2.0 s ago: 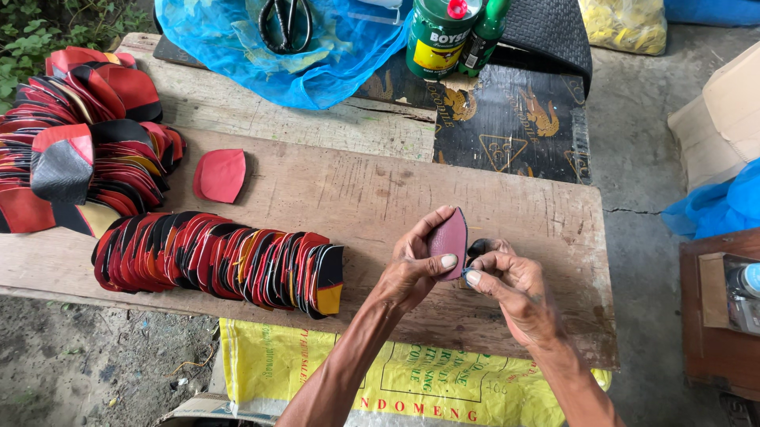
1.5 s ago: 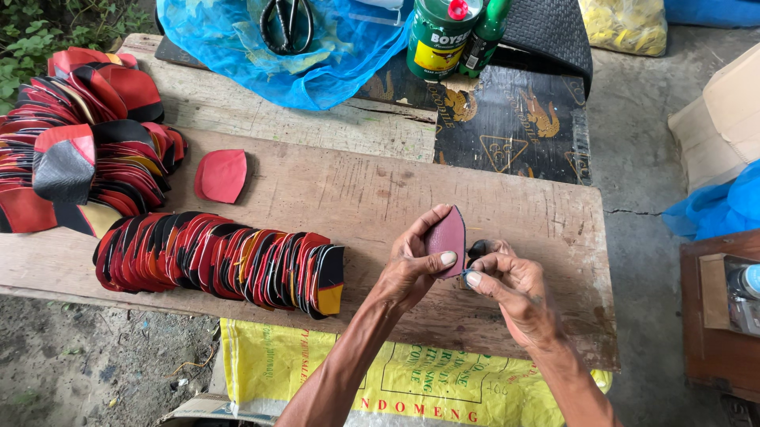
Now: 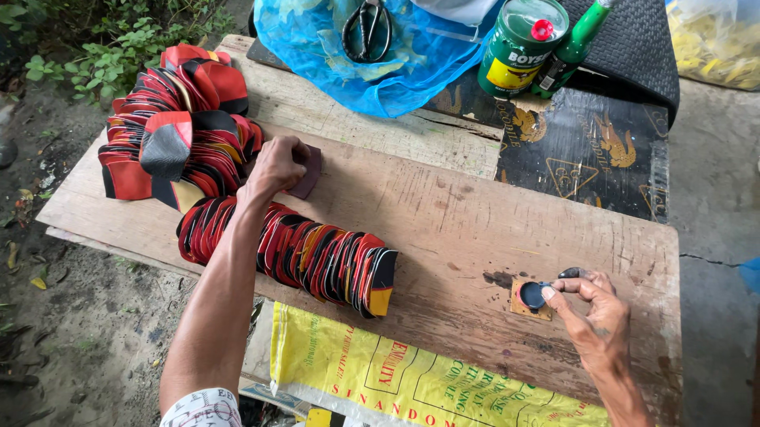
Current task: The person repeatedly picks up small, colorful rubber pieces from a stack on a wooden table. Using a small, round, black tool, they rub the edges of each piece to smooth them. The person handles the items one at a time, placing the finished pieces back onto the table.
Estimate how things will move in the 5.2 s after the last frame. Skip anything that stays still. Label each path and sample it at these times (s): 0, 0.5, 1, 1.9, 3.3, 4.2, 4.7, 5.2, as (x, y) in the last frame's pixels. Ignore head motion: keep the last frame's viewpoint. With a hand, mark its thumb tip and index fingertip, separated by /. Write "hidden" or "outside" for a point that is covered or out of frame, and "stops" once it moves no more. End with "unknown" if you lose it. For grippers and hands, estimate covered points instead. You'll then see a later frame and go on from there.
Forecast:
black and yellow rubber piece: (381, 285) (378, 296) (418, 280) (497, 282) (510, 281) (513, 275) (499, 259) (510, 262)
small black rubbing tool: (545, 288) (543, 289) (534, 293) (539, 286) (553, 275) (523, 291) (534, 279) (511, 277)
left hand: (301, 168)/(306, 155) (380, 272)/(385, 254) (412, 284)/(426, 265) (497, 288)/(501, 258) (500, 300)/(514, 257) (501, 287)/(514, 250) (478, 280)/(503, 246) (493, 277)/(512, 242)
right hand: (548, 297)/(554, 289) (551, 292)/(545, 283) (543, 298)/(539, 290) (540, 298)/(543, 289) (561, 285)/(560, 278) (537, 296)/(535, 291) (542, 286)/(539, 275) (523, 283)/(516, 276)

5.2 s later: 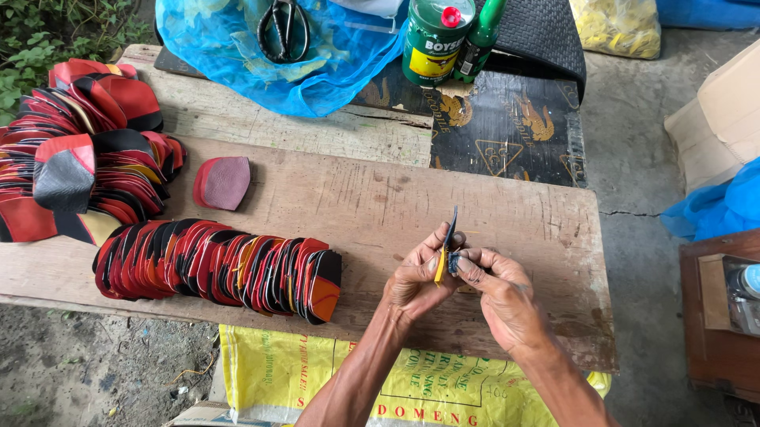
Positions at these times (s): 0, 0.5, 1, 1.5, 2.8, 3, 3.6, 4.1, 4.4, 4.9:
small black rubbing tool: (454, 261) (453, 261) (454, 261) (456, 261) (448, 268) (452, 264) (458, 259) (468, 254) (466, 255) (460, 263)
right hand: (464, 265)/(459, 259) (465, 265)/(458, 260) (466, 264)/(463, 262) (466, 266)/(464, 259) (449, 275)/(456, 264) (453, 272)/(459, 262) (459, 268)/(465, 260) (473, 260)/(476, 258) (473, 263)/(473, 261) (472, 267)/(467, 261)

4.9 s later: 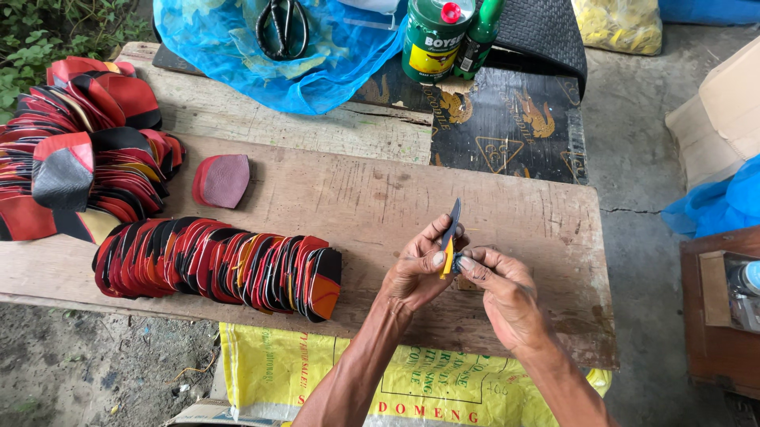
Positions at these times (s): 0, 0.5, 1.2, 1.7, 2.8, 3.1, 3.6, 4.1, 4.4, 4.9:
black and yellow rubber piece: (451, 238) (444, 229) (427, 217) (238, 179) (228, 182) stops
black and orange rubber piece: (325, 283) (325, 283) (325, 283) (325, 283) (348, 275) (355, 272) (402, 283) (441, 265) (446, 264) (446, 271)
small black rubbing tool: (458, 261) (459, 260) (480, 258) (489, 267) (478, 267) (479, 267) (477, 270) (475, 266) (468, 268) (472, 259)
left hand: (439, 259)/(451, 219) (438, 252)/(442, 213) (423, 229)/(423, 196) (237, 177)/(234, 161) (332, 275)/(340, 254) (343, 272)/(361, 243) (403, 279)/(406, 248) (445, 264)/(447, 238) (449, 264)/(450, 237) (450, 273)/(455, 243)
right hand: (471, 265)/(465, 259) (472, 265)/(467, 259) (484, 265)/(490, 255) (492, 275)/(496, 262) (486, 273)/(478, 265) (488, 272)/(479, 265) (479, 276)/(482, 266) (480, 273)/(482, 267) (475, 273)/(476, 269) (477, 265)/(478, 262)

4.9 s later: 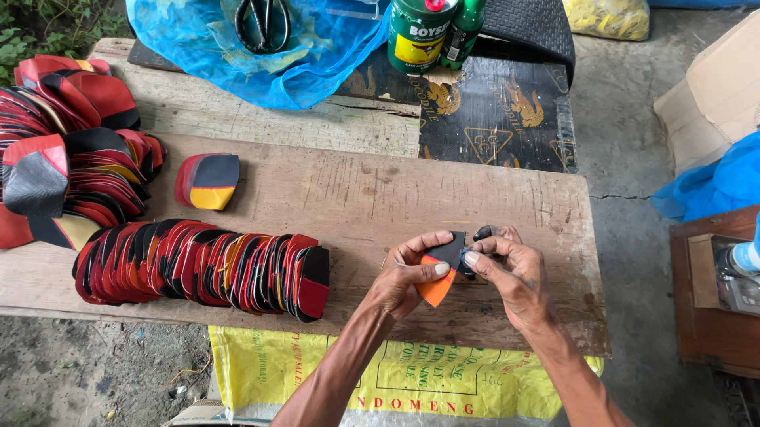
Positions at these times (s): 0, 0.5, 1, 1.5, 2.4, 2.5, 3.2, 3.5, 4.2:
black and orange rubber piece: (441, 268) (437, 277) (440, 255) (444, 250) (442, 243) (441, 241) (439, 235) (443, 245) (452, 267)
small black rubbing tool: (465, 255) (475, 244) (473, 250) (465, 253) (461, 261) (459, 262) (454, 266) (465, 249) (483, 236)
left hand: (444, 270)/(448, 239) (440, 281)/(447, 249) (440, 266)/(444, 228) (446, 262)/(446, 221) (447, 257)/(443, 215) (445, 254)/(441, 213) (443, 250)/(436, 210) (448, 262)/(446, 217) (450, 284)/(459, 236)
right hand: (471, 261)/(472, 258) (483, 252)/(481, 249) (481, 256)/(480, 253) (472, 258)/(470, 256) (467, 264)/(466, 263) (465, 268)/(463, 266) (461, 272)/(461, 269) (473, 255)/(471, 253) (492, 239)/(486, 234)

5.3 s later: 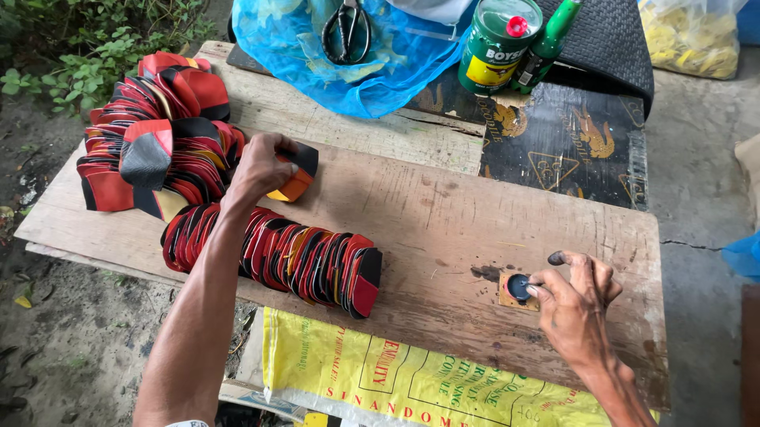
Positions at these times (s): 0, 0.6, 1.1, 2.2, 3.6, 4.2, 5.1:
black and red rubber piece: (366, 282) (366, 282) (366, 306) (481, 280) (484, 265) (496, 283) (501, 279)
small black rubbing tool: (526, 287) (525, 290) (524, 290) (507, 287) (498, 294) (520, 274) (514, 285)
left hand: (292, 167)/(293, 147) (300, 171)/(296, 148) (365, 268)/(363, 266) (480, 281)/(483, 251) (484, 276)/(482, 238) (492, 293)/(499, 254) (495, 291)/(500, 250)
right hand: (534, 292)/(534, 284) (532, 295)/(531, 286) (530, 295)/(527, 286) (516, 294)/(512, 290) (503, 303)/(504, 298) (528, 281)/(525, 277) (523, 289)/(520, 286)

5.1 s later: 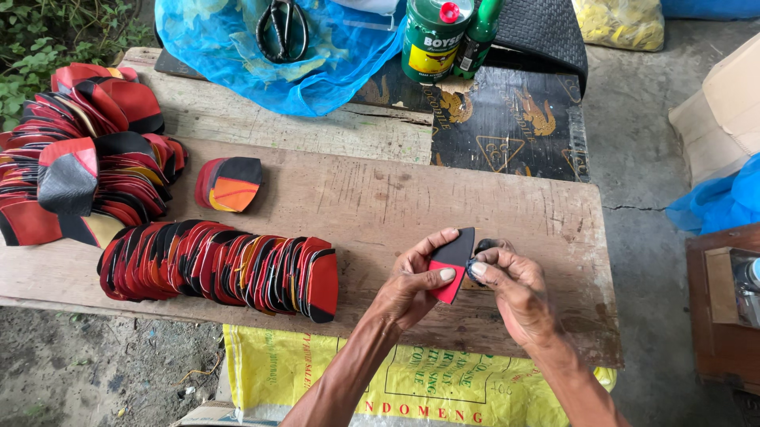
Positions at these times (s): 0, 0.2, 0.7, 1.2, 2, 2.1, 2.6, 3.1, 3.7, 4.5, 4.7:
black and red rubber piece: (451, 263) (449, 262) (364, 220) (253, 179) (234, 183) stops
red rubber piece with black tip: (323, 286) (323, 286) (323, 286) (323, 286) (323, 286) (318, 305) (344, 290) (425, 262) (442, 270) (441, 268) (441, 258)
small black rubbing tool: (471, 267) (468, 270) (487, 263) (486, 269) (478, 270) (479, 269) (479, 271) (471, 266) (469, 255) (468, 260) (463, 268)
left hand: (452, 275)/(455, 234) (451, 272)/(452, 233) (367, 218)/(376, 192) (253, 176)/(250, 158) (322, 278)/(322, 273) (319, 287)/(317, 280) (350, 275)/(354, 257) (427, 266)/(429, 233) (442, 278)/(450, 242) (444, 275)/(452, 236) (444, 270)/(448, 228)
right hand: (479, 270)/(477, 268) (476, 274)/(475, 270) (495, 265)/(499, 255) (495, 274)/(491, 267) (486, 273)/(484, 265) (486, 274)/(482, 267) (486, 275)/(484, 267) (475, 269)/(480, 261) (478, 260)/(475, 256) (476, 265)/(472, 262) (471, 273)/(470, 269)

